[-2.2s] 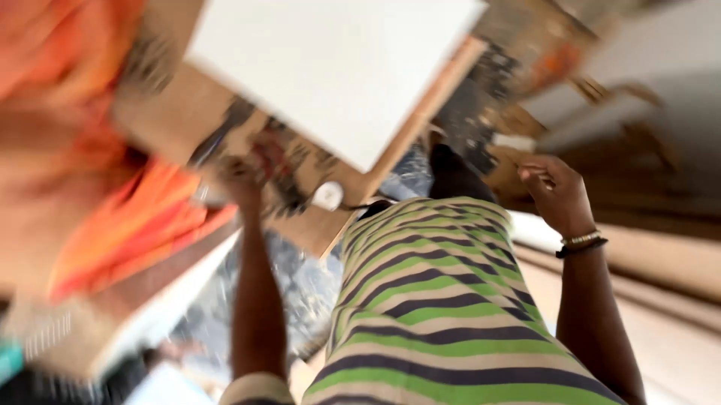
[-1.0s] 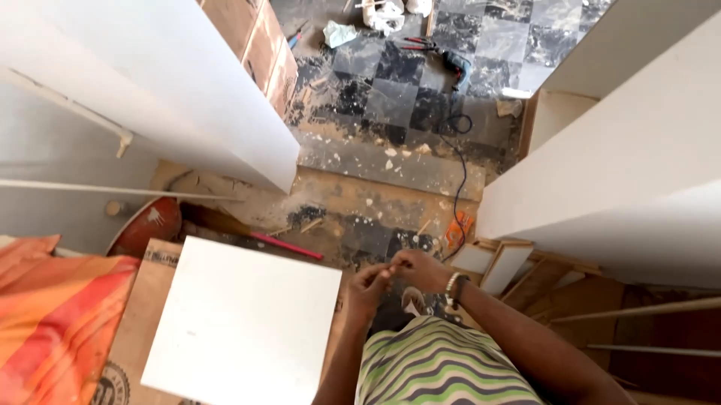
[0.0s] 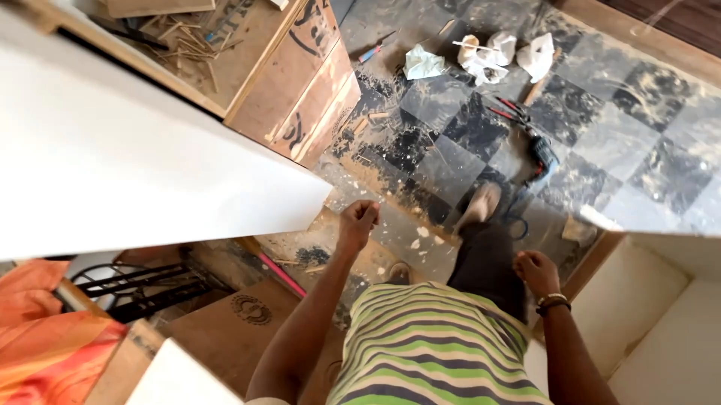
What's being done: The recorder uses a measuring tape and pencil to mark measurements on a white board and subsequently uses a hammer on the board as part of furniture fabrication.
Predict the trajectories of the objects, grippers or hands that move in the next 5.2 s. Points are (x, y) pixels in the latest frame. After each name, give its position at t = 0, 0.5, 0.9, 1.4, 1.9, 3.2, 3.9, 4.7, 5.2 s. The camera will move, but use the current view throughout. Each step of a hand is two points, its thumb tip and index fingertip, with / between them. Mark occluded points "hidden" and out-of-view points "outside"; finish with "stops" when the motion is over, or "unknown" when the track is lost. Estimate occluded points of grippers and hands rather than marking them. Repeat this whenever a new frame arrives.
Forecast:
wooden-handled hammer: (534, 93) (534, 93) (534, 93) outside outside hidden (163, 343) outside outside
left hand: (376, 207)/(377, 213) (511, 115)/(507, 122) (549, 41)/(553, 49) outside outside outside outside outside outside
right hand: (519, 254)/(516, 259) (578, 125)/(589, 118) (551, 25)/(558, 12) (552, 9)/outside outside (473, 154)/(473, 147) (167, 351)/(172, 351) outside outside

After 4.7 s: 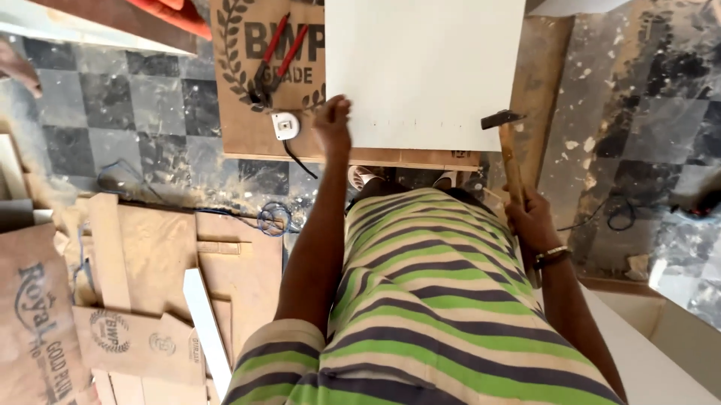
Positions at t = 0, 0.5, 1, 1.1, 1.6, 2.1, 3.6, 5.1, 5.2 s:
wooden-handled hammer: (514, 180) (527, 185) (496, 204) (494, 199) (488, 194) (498, 202) (477, 170) (455, 159) (454, 160)
left hand: (344, 105)/(345, 101) (340, 115)/(340, 111) (308, 88)/(312, 87) (336, 93)/(338, 90) (429, 121)/(429, 121) stops
right hand: (508, 204)/(504, 193) (519, 205)/(515, 192) (492, 231)/(492, 217) (490, 227)/(490, 214) (485, 229)/(483, 214) (486, 240)/(487, 228) (471, 221)/(473, 211) (456, 209)/(464, 195) (457, 207)/(467, 190)

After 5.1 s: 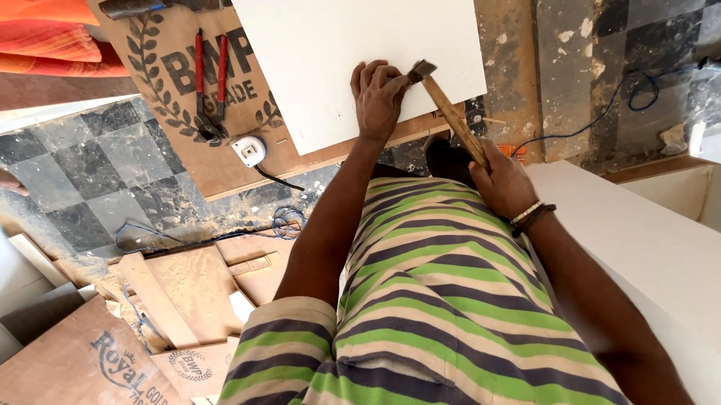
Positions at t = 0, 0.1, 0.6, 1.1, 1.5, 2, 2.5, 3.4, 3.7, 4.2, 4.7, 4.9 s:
wooden-handled hammer: (455, 120) (455, 123) (468, 123) (479, 125) (473, 127) (432, 89) (327, 38) (275, 60) stops
white measuring tape: (249, 150) (249, 150) (249, 150) (249, 150) (249, 150) (249, 150) (270, 154) (362, 126) (313, 116) stops
left hand: (408, 85)/(407, 82) (408, 85)/(407, 81) (408, 84)/(408, 83) (411, 85)/(407, 84) (402, 85)/(408, 83) (281, 78)/(279, 76) (298, 150)/(271, 137) (386, 123)/(373, 119) (335, 107)/(333, 110) (339, 109)/(339, 106) stops
right hand: (473, 164)/(476, 146) (473, 163)/(477, 140) (483, 167)/(485, 151) (486, 167)/(488, 153) (488, 164)/(488, 158) (465, 130)/(468, 100) (349, 91)/(351, 49) (435, 92)/(435, 100) (477, 57)/(477, 59) (476, 58)/(481, 64) stops

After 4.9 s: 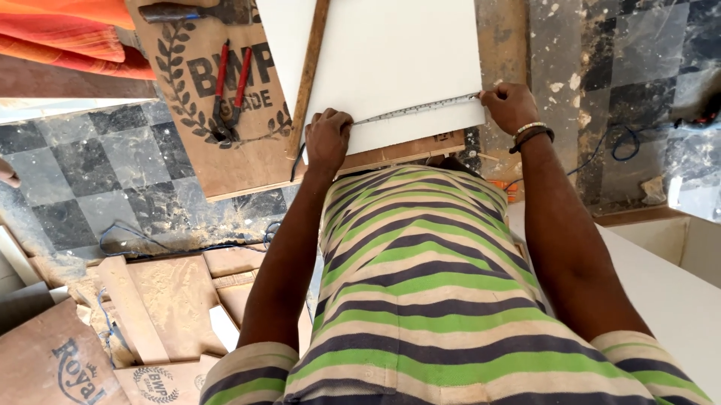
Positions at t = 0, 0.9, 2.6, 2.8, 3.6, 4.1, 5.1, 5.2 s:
pink pencil: hidden hidden hidden hidden (569, 96) (457, 105) (451, 113) (451, 112)

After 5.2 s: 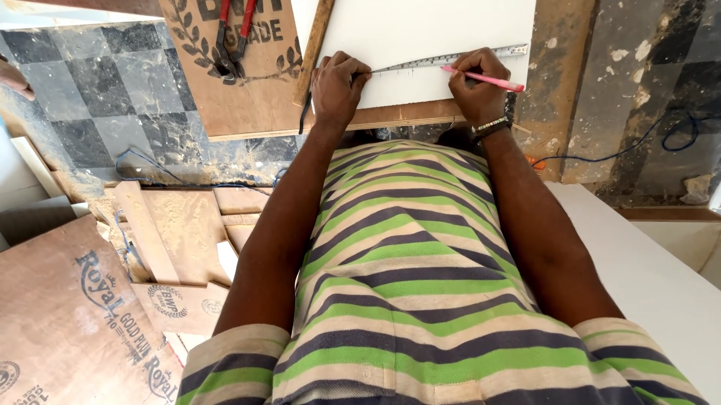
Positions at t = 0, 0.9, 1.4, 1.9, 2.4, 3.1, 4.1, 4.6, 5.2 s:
white measuring tape: (348, 79) (348, 76) (350, 76) (349, 75) (349, 73) (352, 74) (360, 82) (377, 65) (369, 81)
pink pencil: (484, 78) (493, 84) (492, 78) (493, 76) (494, 74) (495, 74) (512, 87) (546, 100) (533, 81)
left hand: (370, 75)/(367, 75) (368, 70)/(366, 68) (369, 69)/(366, 70) (369, 68)/(365, 69) (369, 67)/(365, 68) (371, 67)/(366, 67) (379, 80)/(376, 77) (395, 66)/(391, 63) (389, 84)/(385, 84)
right hand: (458, 68)/(464, 69) (470, 67)/(470, 69) (461, 64)/(467, 65) (459, 62)/(466, 64) (459, 59)/(467, 62) (461, 57)/(468, 60) (483, 90)/(481, 83) (515, 89)/(505, 88) (529, 64)/(532, 58)

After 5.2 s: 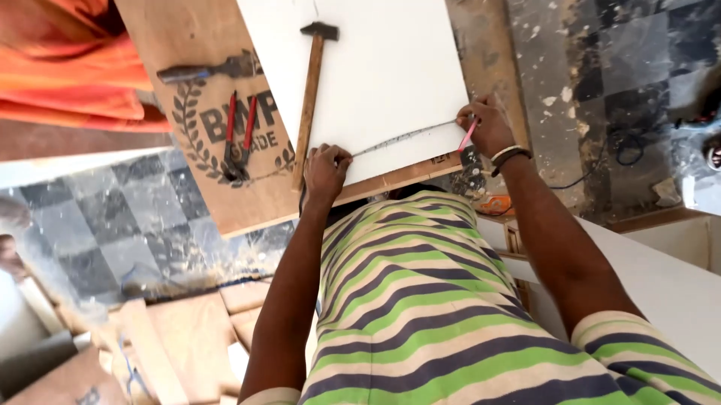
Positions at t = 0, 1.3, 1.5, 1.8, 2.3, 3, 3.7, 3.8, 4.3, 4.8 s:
pink pencil: (469, 134) (486, 138) (457, 147) (449, 149) (450, 145) stops
right hand: (461, 122)/(461, 117) (465, 114)/(457, 119) (441, 130)/(434, 139) (424, 142)/(427, 141) (426, 140)/(429, 140) (422, 141)/(427, 140) stops

